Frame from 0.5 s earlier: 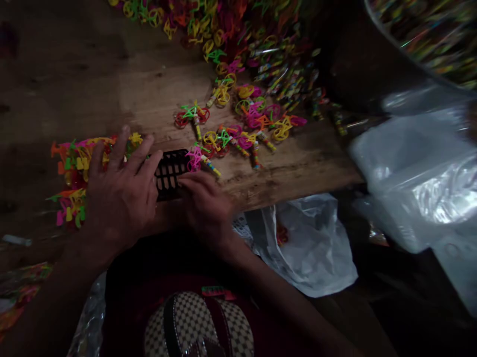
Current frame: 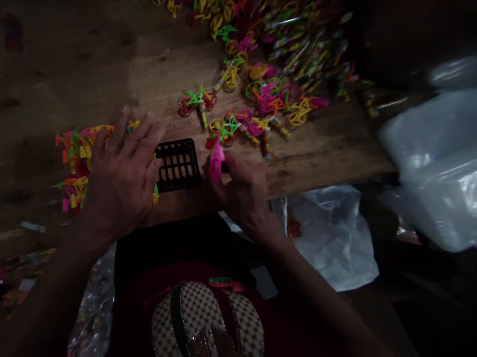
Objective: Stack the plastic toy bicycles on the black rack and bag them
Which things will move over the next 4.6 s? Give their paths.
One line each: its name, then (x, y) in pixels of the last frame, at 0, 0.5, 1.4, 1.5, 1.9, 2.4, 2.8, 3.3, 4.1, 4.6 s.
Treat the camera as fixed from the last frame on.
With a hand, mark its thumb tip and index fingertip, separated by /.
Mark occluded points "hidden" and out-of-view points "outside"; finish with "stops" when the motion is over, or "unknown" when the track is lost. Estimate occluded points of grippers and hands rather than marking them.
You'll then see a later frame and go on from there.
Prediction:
pink toy bicycle: (217, 162) (175, 176) (167, 178) (166, 180) (161, 184) (155, 190) stops
green toy bicycle with red wheels: (198, 102) (198, 102) (198, 102) (198, 102) (198, 102) (193, 98) (174, 143) (154, 147) (143, 146) (143, 137)
left hand: (157, 160)/(163, 130) (151, 163)/(156, 133) (175, 167)/(178, 149) (171, 165)/(173, 162) (163, 163)/(165, 169) (172, 171)/(171, 147) (163, 172)/(163, 104) (154, 167)/(152, 110) unknown
right hand: (208, 167)/(204, 171) (171, 181)/(169, 192) (162, 187)/(158, 189) (164, 187)/(157, 187) (158, 188)/(156, 186) (194, 111)/(197, 117) (173, 145)/(166, 140) (158, 153)/(150, 153) (151, 159)/(148, 157) unknown

